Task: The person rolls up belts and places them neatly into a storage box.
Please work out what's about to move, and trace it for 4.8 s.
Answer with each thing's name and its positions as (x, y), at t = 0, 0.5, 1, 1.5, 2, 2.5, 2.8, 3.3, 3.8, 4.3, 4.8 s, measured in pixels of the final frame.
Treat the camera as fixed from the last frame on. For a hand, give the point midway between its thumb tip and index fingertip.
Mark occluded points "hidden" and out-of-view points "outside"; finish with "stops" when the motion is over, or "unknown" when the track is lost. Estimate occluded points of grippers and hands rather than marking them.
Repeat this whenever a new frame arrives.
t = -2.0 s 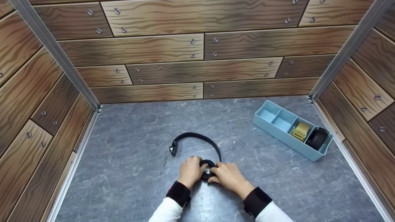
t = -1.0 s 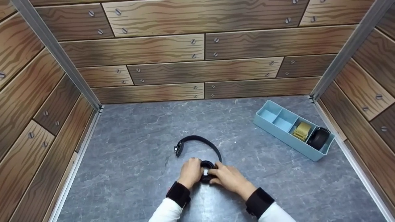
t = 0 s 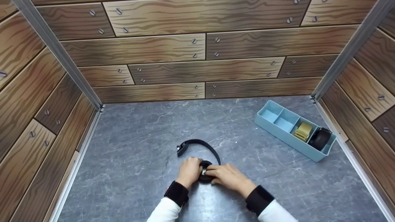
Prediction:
right hand: (213, 179) (215, 179) (215, 181) (215, 180) (217, 181) (215, 181) (215, 181) (214, 182) (229, 168) (243, 167) (232, 180)

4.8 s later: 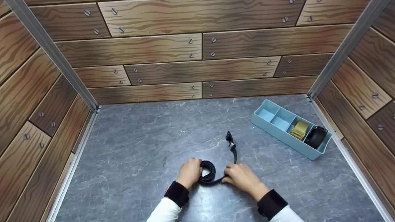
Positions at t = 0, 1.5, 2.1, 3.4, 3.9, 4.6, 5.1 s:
black belt with metal buckle: (209, 172) (206, 169) (207, 168) (205, 172) (206, 172) (212, 166) (215, 163)
left hand: (205, 168) (204, 168) (207, 167) (206, 170) (208, 168) (216, 169) (216, 164)
right hand: (229, 180) (214, 177) (215, 178) (212, 182) (214, 181) (220, 166) (223, 157)

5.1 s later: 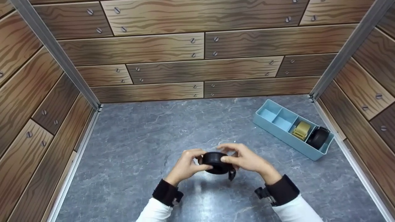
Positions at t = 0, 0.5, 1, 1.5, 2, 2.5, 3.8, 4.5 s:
black belt with metal buckle: (217, 162) (216, 158) (216, 159) (217, 159) (234, 150) (275, 114) (278, 121) (278, 121)
left hand: (218, 164) (216, 157) (215, 157) (218, 155) (214, 157) (207, 163) (207, 167) (207, 166)
right hand: (224, 156) (225, 155) (224, 157) (225, 157) (240, 146) (282, 112) (282, 124) (282, 121)

